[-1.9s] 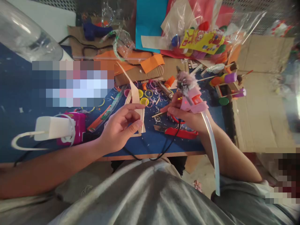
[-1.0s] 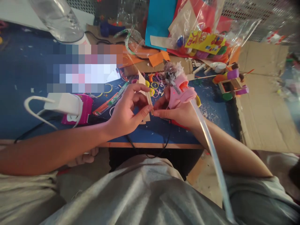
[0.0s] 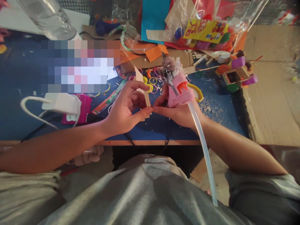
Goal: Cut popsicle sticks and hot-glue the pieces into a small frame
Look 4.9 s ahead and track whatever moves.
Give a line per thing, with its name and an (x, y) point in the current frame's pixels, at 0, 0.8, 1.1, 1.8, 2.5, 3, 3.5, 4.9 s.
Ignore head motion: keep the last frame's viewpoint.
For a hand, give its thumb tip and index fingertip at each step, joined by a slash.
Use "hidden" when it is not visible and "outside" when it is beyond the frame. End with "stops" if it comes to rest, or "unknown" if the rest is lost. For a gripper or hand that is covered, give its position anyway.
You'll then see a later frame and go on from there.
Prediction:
narrow glued popsicle stick strips: (148, 102) (151, 103) (152, 105) (152, 107) (151, 106) (152, 107) (150, 106) (152, 108)
left hand: (156, 113)/(147, 91) (156, 115)/(149, 93) (156, 115)/(149, 95) (157, 115)/(152, 98) stops

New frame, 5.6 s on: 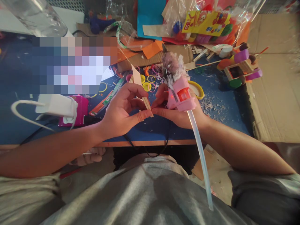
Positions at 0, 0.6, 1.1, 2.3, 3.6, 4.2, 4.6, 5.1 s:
pink hot glue gun: (180, 90) (182, 88) (187, 85) (194, 80) (179, 89) (180, 89) (188, 82) (183, 81)
narrow glued popsicle stick strips: (148, 106) (148, 107) (148, 107) (148, 108) (150, 110) stops
left hand: (155, 118)/(144, 100) (155, 115)/(144, 98) (154, 115)/(144, 98) (154, 116)/(146, 99) (154, 116)/(150, 105) (157, 118)/(150, 104) (156, 119)/(150, 104) (156, 118)/(150, 101)
right hand: (147, 118)/(156, 99) (148, 113)/(157, 95) (153, 105)/(160, 97) (154, 99)/(163, 94) (146, 112)/(157, 95) (151, 107)/(158, 98) (153, 103)/(162, 93) (153, 103)/(159, 90)

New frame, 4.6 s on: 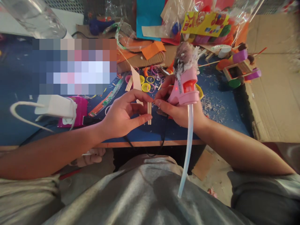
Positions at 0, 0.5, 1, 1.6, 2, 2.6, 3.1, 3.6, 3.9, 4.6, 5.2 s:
pink hot glue gun: (186, 83) (181, 81) (180, 86) (179, 91) (177, 89) (188, 79) (240, 51) (188, 75) (189, 74) (178, 83) (187, 74)
narrow glued popsicle stick strips: (150, 112) (149, 112) (150, 112) (149, 114) (149, 115) (147, 112) (146, 110) (146, 108) (146, 108) (143, 107) (142, 107)
left hand: (155, 120)/(149, 105) (155, 118)/(149, 101) (153, 119)/(150, 105) (154, 120)/(152, 106) (155, 121)/(150, 107) (152, 119)/(150, 100) (150, 115)/(147, 98) (150, 114)/(146, 97) (150, 112)/(146, 96) (144, 109)/(142, 94) (144, 109)/(142, 94)
right hand: (151, 103)/(161, 93) (152, 103)/(158, 91) (147, 108)/(156, 98) (148, 110)/(158, 100) (152, 110)/(159, 96) (157, 96)/(165, 87) (178, 69)/(202, 64) (160, 90)/(165, 87) (187, 61)/(166, 84) (168, 75)/(159, 95) (172, 68)/(170, 83)

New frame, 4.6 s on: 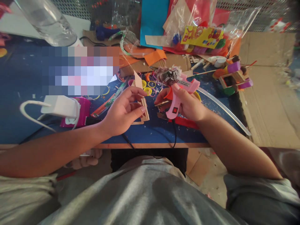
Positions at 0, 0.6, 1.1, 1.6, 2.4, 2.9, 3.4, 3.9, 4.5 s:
pink hot glue gun: (179, 89) (187, 81) (199, 86) (192, 88) (193, 92) stops
narrow glued popsicle stick strips: (145, 109) (145, 109) (144, 110) (145, 110) (145, 111) (147, 110) (149, 111) (157, 105) (150, 111)
left hand: (147, 111)/(145, 97) (146, 111)/(145, 97) (147, 112)/(145, 98) (148, 113)/(145, 99) (149, 114)/(146, 100) (152, 114)/(143, 97) (152, 113)/(146, 99) (147, 106)/(143, 101) (159, 118)/(155, 121)
right hand: (170, 81)/(160, 99) (174, 76)/(171, 88) (195, 91)/(194, 92) (191, 90)/(191, 91) (200, 97)/(201, 97) (148, 122)/(140, 99) (149, 124)/(145, 101) (153, 127)/(149, 91) (150, 134)/(141, 98)

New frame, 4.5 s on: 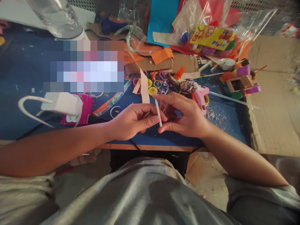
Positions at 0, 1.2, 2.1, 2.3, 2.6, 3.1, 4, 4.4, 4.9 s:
narrow glued popsicle stick strips: (158, 113) (151, 112) (152, 111) (153, 112) (154, 113) (152, 110) (152, 113) (152, 112) (153, 115)
left hand: (170, 121)/(163, 123) (165, 118)/(160, 118) (166, 117)/(157, 121) (165, 117)/(157, 119) (166, 119)/(159, 122) (166, 117)/(160, 114) (161, 118)/(158, 119) (164, 117)/(159, 115) (163, 118)/(158, 118)
right hand: (157, 137)/(150, 98) (159, 119)/(160, 120) (158, 117)/(161, 120) (160, 117)/(163, 119) (162, 117)/(167, 121) (161, 116)/(163, 117) (163, 117)/(169, 122) (162, 118)/(163, 116) (164, 117)/(165, 119)

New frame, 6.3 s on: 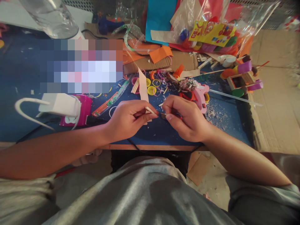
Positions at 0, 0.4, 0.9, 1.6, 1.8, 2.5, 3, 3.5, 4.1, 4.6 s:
narrow glued popsicle stick strips: (151, 111) (151, 107) (151, 112) (151, 115) (151, 115) (152, 115) (152, 115) (152, 113) (152, 114) (156, 116)
left hand: (161, 116)/(156, 117) (161, 112)/(158, 112) (161, 119)/(160, 114) (159, 118)/(159, 113) (160, 120)/(160, 116) (160, 120)/(158, 118) (159, 120)/(157, 118) (161, 118)/(158, 117) (158, 119)/(157, 120) (157, 122)/(154, 125)
right hand: (165, 116)/(171, 119) (166, 111)/(173, 116) (157, 119)/(162, 117) (160, 116)/(161, 116) (161, 116)/(162, 118) (163, 119)/(165, 121) (162, 116)/(167, 119) (161, 117)/(162, 119) (163, 115)/(165, 117) (165, 113)/(170, 114)

